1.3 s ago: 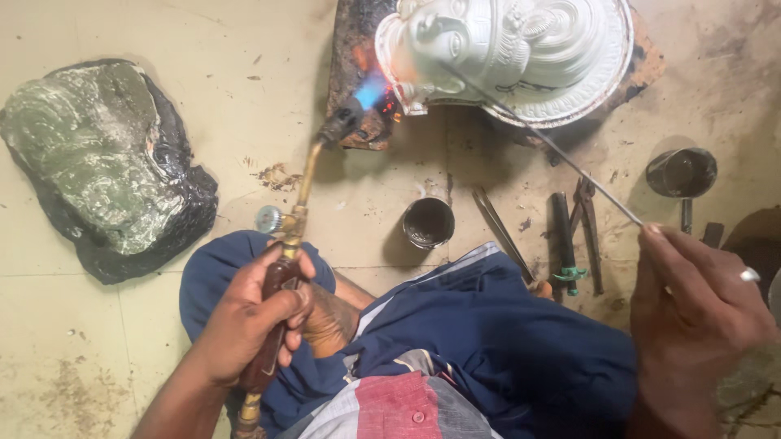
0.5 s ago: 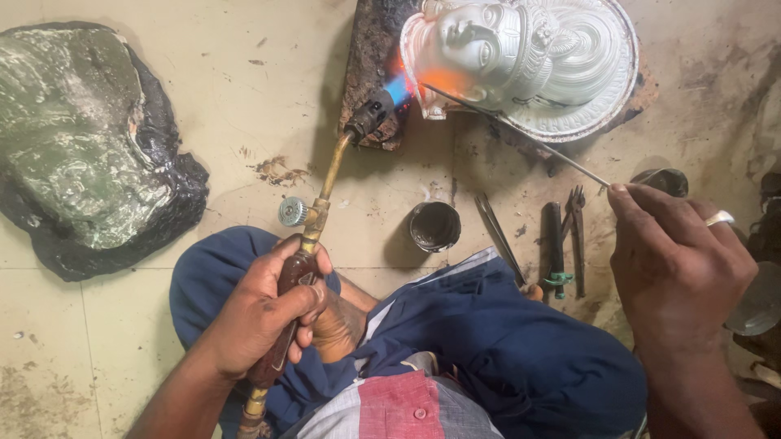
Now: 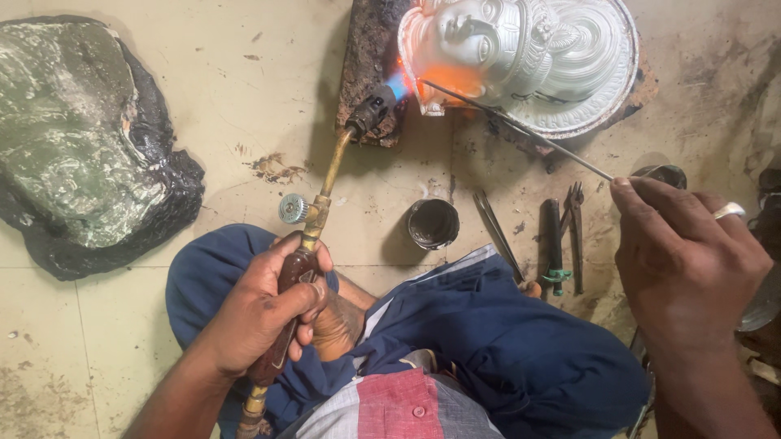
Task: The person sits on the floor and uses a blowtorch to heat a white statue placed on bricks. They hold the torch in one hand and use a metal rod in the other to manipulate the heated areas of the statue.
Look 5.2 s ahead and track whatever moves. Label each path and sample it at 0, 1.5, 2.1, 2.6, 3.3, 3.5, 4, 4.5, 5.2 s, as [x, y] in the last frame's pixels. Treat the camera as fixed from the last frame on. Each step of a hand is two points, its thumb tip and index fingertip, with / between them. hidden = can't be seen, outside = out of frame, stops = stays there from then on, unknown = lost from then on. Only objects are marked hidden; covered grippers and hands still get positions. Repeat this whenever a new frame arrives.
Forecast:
brass blowtorch with brown handle: [314, 228] [322, 234] [324, 235] [303, 227] [289, 222] [303, 230] [320, 238] [318, 238] [245, 215]
thin metal rod: [522, 128] [530, 131] [530, 124] [532, 123] [525, 125] [529, 127] [530, 123] [534, 120] [626, 118]
left hand: [321, 286]/[328, 268] [328, 289]/[334, 273] [329, 292]/[335, 274] [314, 285]/[320, 265] [300, 278]/[307, 257] [312, 287]/[319, 268] [328, 294]/[332, 276] [324, 294]/[332, 275] [265, 274]/[271, 249]
right hand: [627, 193]/[623, 188] [648, 203]/[636, 186] [646, 190]/[638, 186] [654, 197]/[641, 187] [646, 191]/[633, 186] [646, 192]/[635, 188] [654, 194]/[637, 179] [650, 177]/[643, 175] [724, 253]/[725, 235]

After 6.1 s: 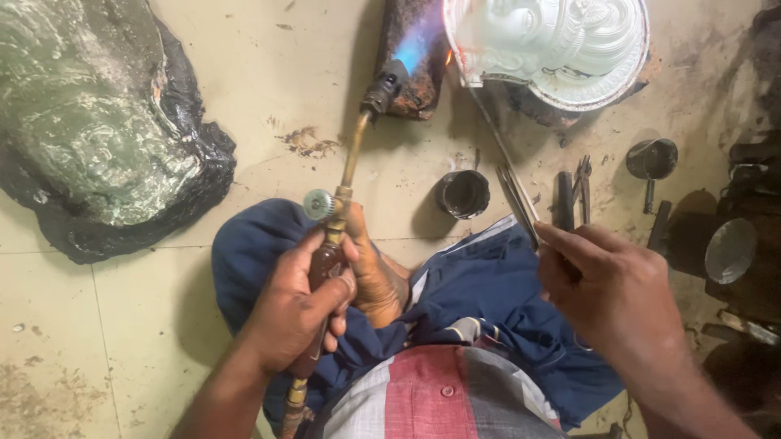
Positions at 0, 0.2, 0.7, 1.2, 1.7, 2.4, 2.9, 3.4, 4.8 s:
brass blowtorch with brown handle: [337, 222] [331, 217] [349, 205] [350, 203] [352, 205] [351, 207] [343, 206] [318, 200] [268, 193]
thin metal rod: [503, 152] [473, 146] [469, 119] [471, 118] [465, 114] [467, 113] [469, 114] [470, 115] [426, 168]
left hand: [349, 276]/[354, 255] [343, 271]/[348, 253] [351, 260]/[361, 239] [353, 256]/[362, 239] [354, 259]/[362, 239] [352, 261]/[361, 243] [346, 263]/[356, 239] [330, 254]/[334, 237] [288, 251]/[292, 231]
right hand: [546, 251]/[542, 226] [516, 249]/[514, 231] [513, 215]/[510, 191] [518, 205]/[513, 184] [509, 190]/[506, 176] [516, 192]/[513, 171] [516, 193]/[516, 169] [514, 190]/[512, 169] [441, 269]/[444, 233]

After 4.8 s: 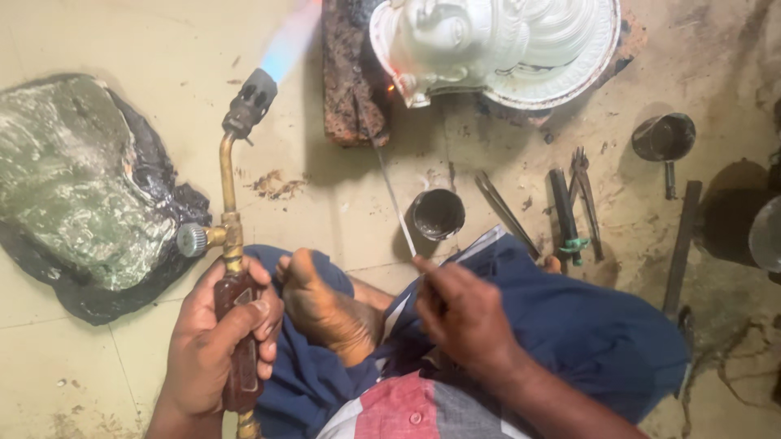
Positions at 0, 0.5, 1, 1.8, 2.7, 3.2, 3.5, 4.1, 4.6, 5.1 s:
brass blowtorch with brown handle: [233, 248] [265, 250] [289, 259] [320, 254] [340, 243] [339, 243] [344, 242] [337, 245] stops
thin metal rod: [393, 198] [374, 194] [410, 201] [456, 131] [421, 106] [400, 101] stops
left hand: [257, 299]/[262, 279] [296, 308]/[293, 281] [315, 315]/[315, 287] [332, 304]/[330, 282] [350, 294]/[353, 275] [349, 296]/[355, 277] [353, 298]/[357, 278] [348, 298]/[350, 278] stops
right hand: [423, 295]/[418, 260] [405, 310]/[400, 270] [446, 303]/[435, 266] [547, 220]/[534, 182] [491, 165]/[488, 135] [476, 160]/[473, 140] [478, 161]/[475, 133] [467, 165]/[470, 143] [456, 171]/[478, 177] [467, 174]/[468, 160]

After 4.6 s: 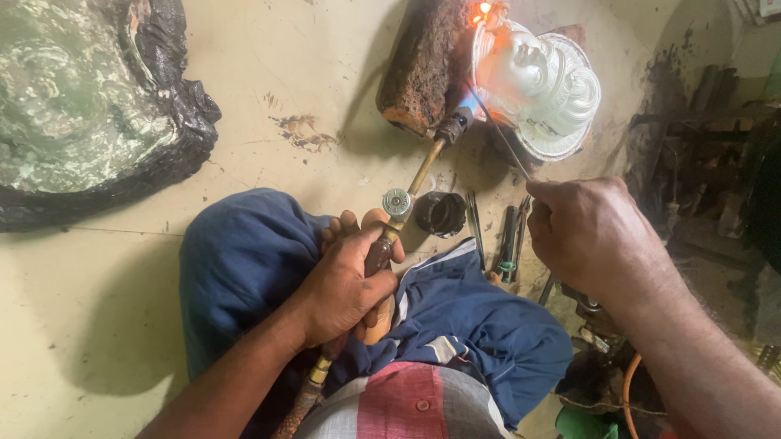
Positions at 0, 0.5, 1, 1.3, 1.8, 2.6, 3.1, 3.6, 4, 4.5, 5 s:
brass blowtorch with brown handle: [393, 226] [393, 224] [393, 224] [391, 223] [392, 222] [366, 214] [339, 203] stops
left hand: [390, 280]/[397, 261] [391, 280]/[397, 261] [391, 278]/[397, 261] [392, 277]/[396, 260] [393, 275]/[396, 259] [377, 266]/[377, 249] [353, 263]/[356, 242] stops
right hand: [543, 205]/[538, 214] [546, 210]/[535, 197] [552, 212]/[544, 216] [550, 211]/[538, 194] [548, 207]/[537, 193] [549, 209]/[541, 203] [553, 212]/[549, 218] [550, 210]/[542, 212] [554, 211]/[542, 196] [547, 209]/[536, 206] [549, 211]/[540, 222]

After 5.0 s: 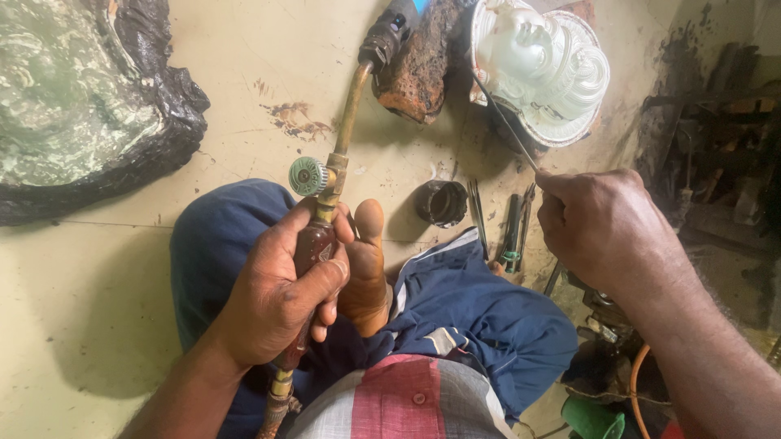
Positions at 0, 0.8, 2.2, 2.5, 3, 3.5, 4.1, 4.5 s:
brass blowtorch with brown handle: [327, 198] [322, 199] [358, 222] [342, 273] [372, 247] [378, 242] stops
thin metal rod: [506, 123] [490, 119] hidden [512, 166] [476, 149] stops
left hand: [342, 256]/[349, 237] [340, 259]/[341, 240] [370, 301]/[359, 265] [361, 342]/[351, 301] [389, 312]/[379, 286] [395, 306]/[385, 281] stops
right hand: [554, 199]/[545, 211] [552, 213]/[527, 192] [496, 315]/[506, 289] [530, 242]/[535, 228] [500, 226]/[501, 214] stops

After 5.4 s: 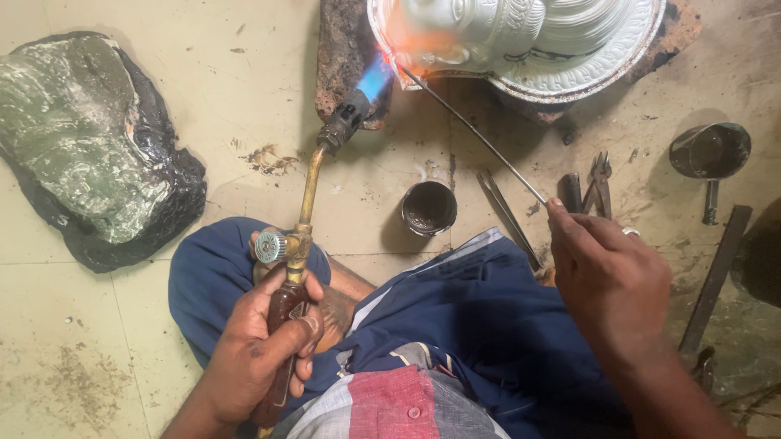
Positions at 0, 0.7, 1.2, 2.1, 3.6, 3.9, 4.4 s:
brass blowtorch with brown handle: [297, 259] [290, 259] [217, 249] [146, 257] [191, 246] [183, 233] [191, 219]
thin metal rod: [476, 132] [481, 138] [536, 168] [408, 227] [415, 247] stops
left hand: [312, 319]/[319, 296] [306, 320]/[314, 295] [249, 316]/[256, 288] [184, 329]/[192, 294] [212, 296]/[215, 270] [202, 280]/[207, 268] [205, 264]/[214, 244]
right hand: [554, 227]/[548, 204] [555, 230]/[554, 211] [595, 300]/[608, 268] [446, 331]/[426, 298] outside outside [619, 226]/[646, 214]

